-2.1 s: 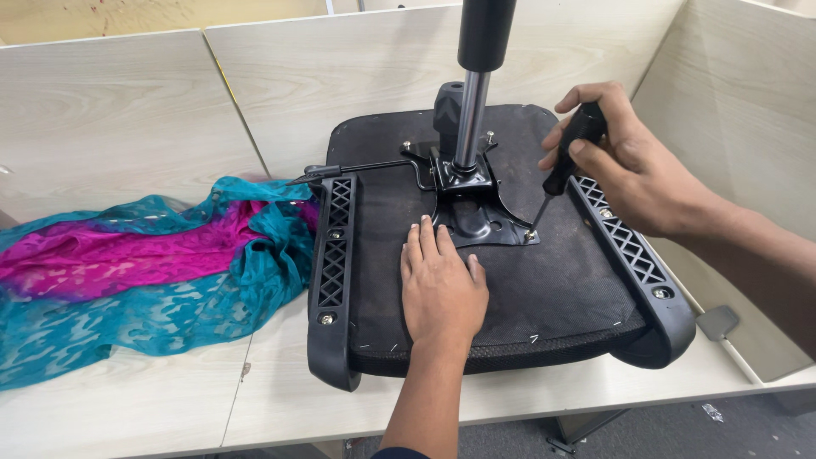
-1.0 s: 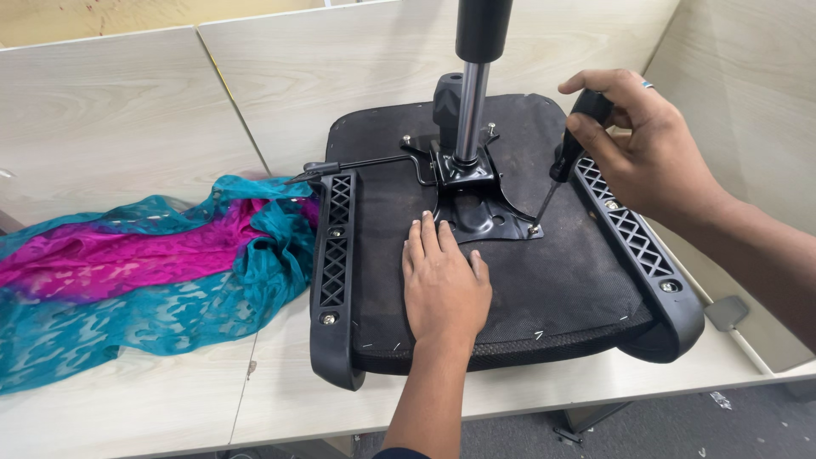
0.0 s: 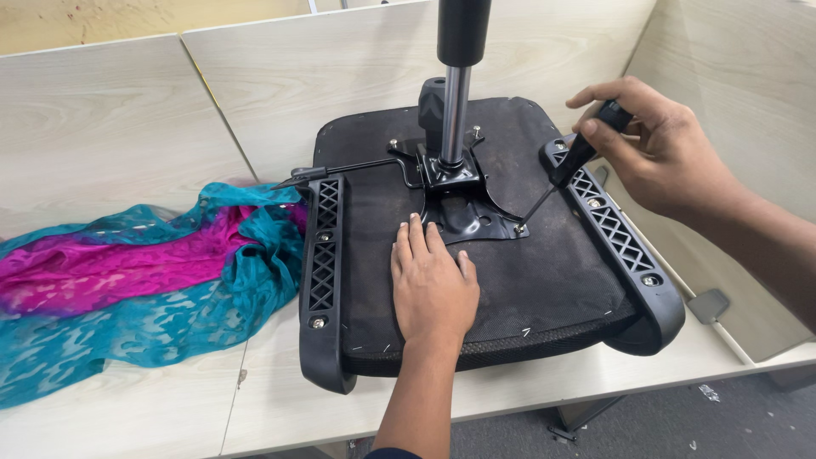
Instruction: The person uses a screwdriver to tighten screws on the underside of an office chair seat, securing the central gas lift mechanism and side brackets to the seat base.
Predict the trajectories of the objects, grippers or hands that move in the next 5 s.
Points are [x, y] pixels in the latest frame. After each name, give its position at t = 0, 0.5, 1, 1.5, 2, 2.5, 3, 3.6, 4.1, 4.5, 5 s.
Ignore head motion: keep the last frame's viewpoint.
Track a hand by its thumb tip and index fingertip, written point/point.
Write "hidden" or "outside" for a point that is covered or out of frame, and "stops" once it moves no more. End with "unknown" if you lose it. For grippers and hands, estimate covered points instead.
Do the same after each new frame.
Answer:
black-handled screwdriver: [579, 154] [575, 158] [567, 156] [561, 154] [556, 156] [559, 156] [566, 158] [570, 160] stops
left hand: [461, 252]/[425, 224] [460, 252]/[425, 225] [461, 251]/[425, 223] [461, 251]/[426, 223] [464, 251]/[427, 222] [463, 253]/[420, 223] [446, 249]/[413, 230] [443, 251]/[421, 240] stops
right hand: [588, 129]/[575, 109] [582, 134]/[569, 116] [572, 128]/[562, 102] [577, 123]/[559, 81] [564, 138]/[550, 81] [572, 131]/[556, 85] [582, 124]/[569, 101] [586, 129]/[575, 98] [593, 124]/[578, 72] [593, 129]/[579, 70] [593, 135]/[579, 67]

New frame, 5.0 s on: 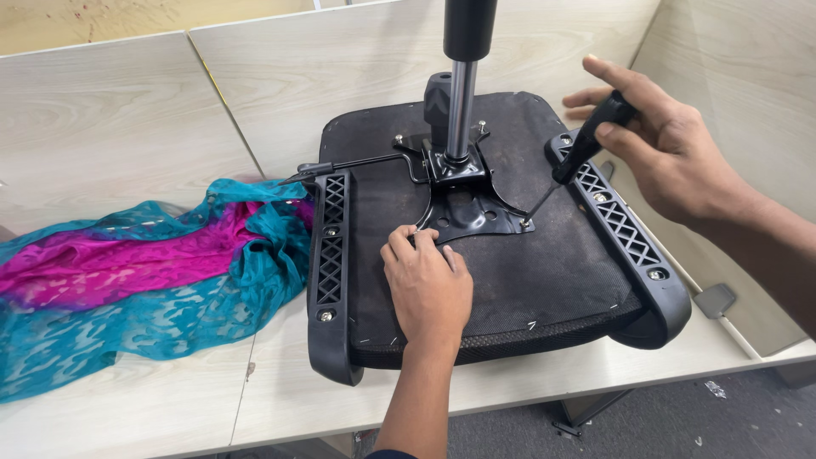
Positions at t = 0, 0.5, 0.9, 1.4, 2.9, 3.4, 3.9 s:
black-handled screwdriver: [581, 152] [551, 155] [561, 145] [559, 145] [558, 148] [549, 145] [548, 145]
right hand: [599, 128]/[586, 60] [552, 140]/[532, 89] [567, 120]/[556, 75] [559, 124]/[551, 92] [569, 125]/[552, 78] [554, 124]/[541, 75] [544, 128]/[532, 75]

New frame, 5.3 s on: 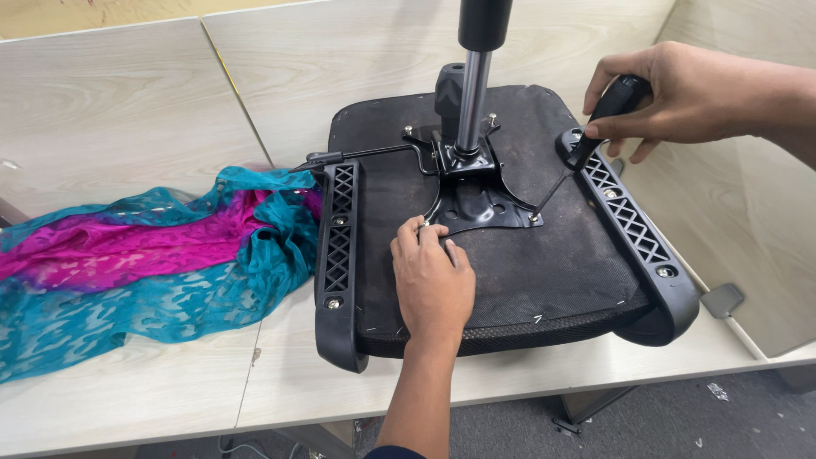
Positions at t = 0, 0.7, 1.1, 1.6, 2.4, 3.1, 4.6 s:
black-handled screwdriver: [590, 143] [600, 154] [599, 158] [597, 160] [495, 180] [492, 177] [417, 145]
left hand: [452, 244]/[442, 233] [453, 242]/[443, 232] [452, 241]/[439, 228] [434, 245]/[415, 228] [443, 247]/[420, 226] [445, 250]/[422, 229] [442, 251]/[428, 218]
right hand: [594, 133]/[602, 124] [617, 159]/[602, 150] [596, 156]/[601, 152] [604, 166]/[617, 155] [508, 184]/[512, 177] [491, 174]/[506, 171] [405, 117]/[380, 75]

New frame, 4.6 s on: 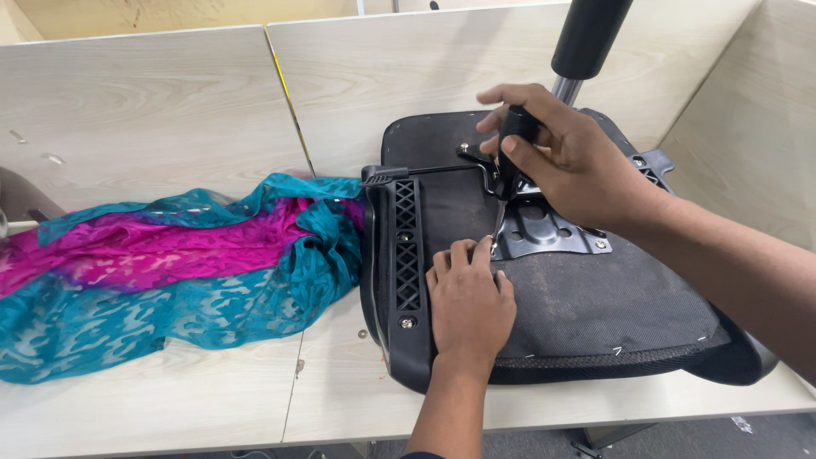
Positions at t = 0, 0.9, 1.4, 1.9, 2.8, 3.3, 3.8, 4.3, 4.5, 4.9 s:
black-handled screwdriver: [509, 171] [537, 175] [526, 166] [529, 171] [528, 166] [519, 169] stops
left hand: [499, 277]/[484, 242] [502, 277]/[484, 241] [502, 276]/[486, 240] [500, 251]/[490, 239] [495, 256]/[486, 245] [495, 257]/[478, 234] [495, 264]/[485, 238] [495, 264]/[486, 230] stops
right hand: [500, 142]/[477, 97] [539, 144]/[526, 104] [529, 127]/[513, 74] [527, 140]/[518, 109] [524, 139]/[516, 101] [518, 138]/[492, 90] [511, 140]/[497, 112] [513, 129]/[489, 81] [510, 129]/[495, 90] [512, 134]/[499, 105]

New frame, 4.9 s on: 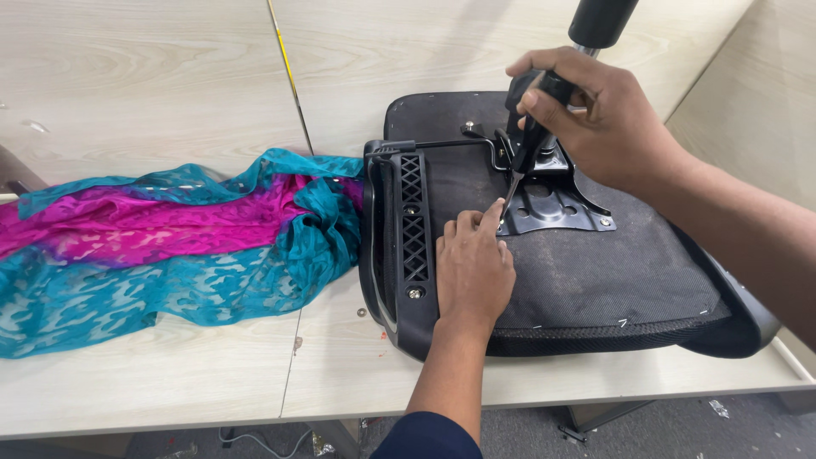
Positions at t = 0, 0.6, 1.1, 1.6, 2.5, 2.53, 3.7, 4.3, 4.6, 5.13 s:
right hand: [529, 103]/[516, 73] [554, 103]/[533, 53] [519, 117]/[504, 82] [513, 107]/[502, 77] [572, 103]/[548, 56] [563, 106]/[543, 63] [573, 110]/[551, 71] [529, 116]/[528, 90] [544, 105]/[520, 71] [536, 110]/[523, 75]

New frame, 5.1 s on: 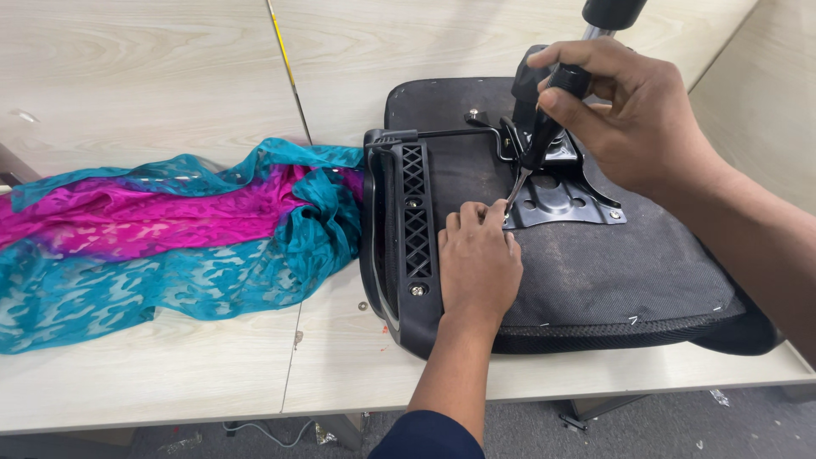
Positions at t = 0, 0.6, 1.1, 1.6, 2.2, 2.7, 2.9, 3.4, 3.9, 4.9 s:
black-handled screwdriver: [543, 136] [548, 139] [549, 136] [544, 136] [549, 141] [557, 143] [556, 139] [550, 141] [557, 137] [565, 132]
right hand: [546, 95]/[532, 58] [552, 103]/[541, 63] [575, 112]/[566, 53] [568, 105]/[552, 56] [554, 110]/[547, 71] [571, 104]/[564, 58] [584, 109]/[570, 64] [556, 100]/[548, 61] [564, 96]/[556, 59] [608, 84]/[587, 45]

